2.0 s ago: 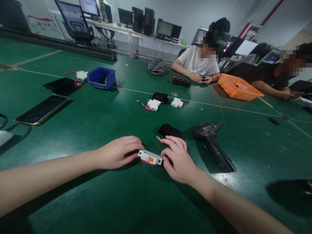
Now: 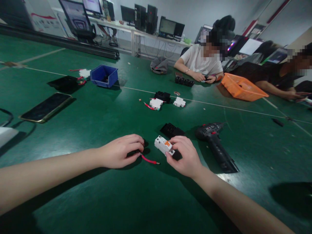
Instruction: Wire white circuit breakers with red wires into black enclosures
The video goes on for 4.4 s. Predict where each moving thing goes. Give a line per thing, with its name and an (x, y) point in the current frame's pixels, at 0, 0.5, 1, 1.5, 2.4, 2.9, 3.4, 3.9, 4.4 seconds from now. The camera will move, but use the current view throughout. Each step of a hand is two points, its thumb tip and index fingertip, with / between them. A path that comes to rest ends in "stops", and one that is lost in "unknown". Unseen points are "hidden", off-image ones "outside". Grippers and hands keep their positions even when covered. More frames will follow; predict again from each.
white circuit breaker with orange switch: (164, 146) (154, 155) (159, 162) (163, 156) (167, 146) (169, 150) (170, 152) (172, 158) (170, 156)
short red wire: (148, 160) (143, 157) (143, 163) (141, 155) (143, 154) (142, 155) (143, 155) (137, 150) (138, 152)
left hand: (139, 155)/(144, 154) (138, 155)/(145, 156) (137, 159)/(155, 153) (139, 157)/(146, 157) (138, 154)/(145, 154) (139, 155)/(145, 155) (138, 154)/(145, 154) (137, 152)/(140, 150) (138, 153)/(141, 154)
right hand: (168, 152)/(171, 152) (171, 157)/(159, 149) (162, 165)/(155, 150) (163, 162)/(163, 155) (171, 150)/(164, 141) (170, 150)/(164, 144) (170, 152)/(164, 145) (171, 158)/(167, 150) (169, 156)/(164, 149)

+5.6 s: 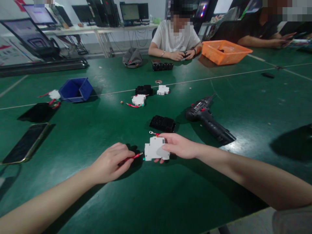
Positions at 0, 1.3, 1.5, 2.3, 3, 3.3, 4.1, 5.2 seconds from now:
white circuit breaker with orange switch: (157, 149) (157, 150) (156, 150) (156, 151) (157, 152) (158, 153) (159, 153) (160, 155)
right hand: (158, 150)/(150, 144) (157, 151)/(151, 145) (157, 151)/(151, 145) (157, 150)/(152, 146) (157, 151)/(151, 146) (157, 152)/(152, 146) (157, 153)/(153, 147) (157, 155)/(155, 149)

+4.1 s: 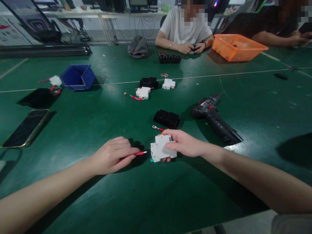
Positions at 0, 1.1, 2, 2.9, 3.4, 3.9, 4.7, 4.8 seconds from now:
white circuit breaker with orange switch: (163, 148) (164, 150) (166, 151) (164, 147) (163, 147) (158, 147) (155, 153) (156, 152)
right hand: (161, 148)/(157, 142) (162, 150)/(159, 144) (162, 151)/(161, 144) (161, 148)/(159, 141) (160, 146)/(158, 140) (156, 148)/(155, 143) (157, 157)/(150, 150) (156, 156)/(150, 150)

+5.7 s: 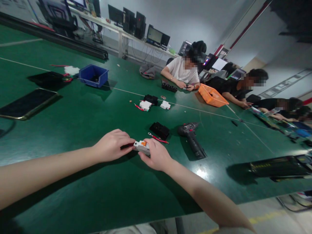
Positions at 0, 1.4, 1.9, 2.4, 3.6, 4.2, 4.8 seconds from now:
left hand: (133, 147)/(135, 144) (131, 145)/(138, 141) (131, 143)/(138, 137) (131, 143)/(136, 140) stops
right hand: (140, 153)/(142, 142) (143, 150)/(141, 140) (144, 150)/(141, 139) (144, 151)/(141, 138) (145, 150)/(142, 138) (143, 153)/(139, 142) (185, 134)/(195, 132)

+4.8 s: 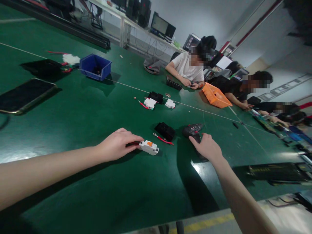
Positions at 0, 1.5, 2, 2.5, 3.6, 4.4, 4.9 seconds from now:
white circuit breaker with orange switch: (149, 148) (144, 138) (144, 139) stops
black cordless drill: (197, 138) (197, 175) (194, 169) (196, 171) (211, 147) (205, 144) (207, 148)
left hand: (138, 146)/(144, 141) (135, 140)/(139, 137) stops
right hand: (191, 136)/(200, 134) (196, 180)/(168, 185) (187, 177)/(170, 181) (189, 181)/(172, 183) (200, 148)/(205, 145) (198, 144)/(206, 144) (171, 151)/(172, 150)

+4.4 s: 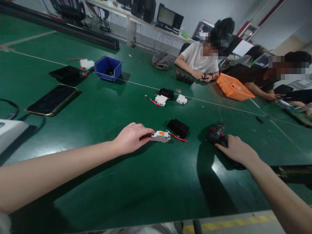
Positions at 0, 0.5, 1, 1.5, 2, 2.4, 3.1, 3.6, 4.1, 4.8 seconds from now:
short red wire with ring terminal: (177, 138) (177, 138) (175, 141) (172, 154) (173, 150) (181, 139) (179, 145) (177, 146) (178, 144) (180, 144)
right hand: (215, 142)/(224, 141) (185, 149)/(186, 147) (175, 146)/(173, 139) (179, 164)/(171, 159) (179, 152)/(178, 152) (184, 143)/(184, 142) (183, 146)/(182, 147) (180, 148)/(178, 148) (179, 147)/(178, 145) (183, 146)/(182, 143)

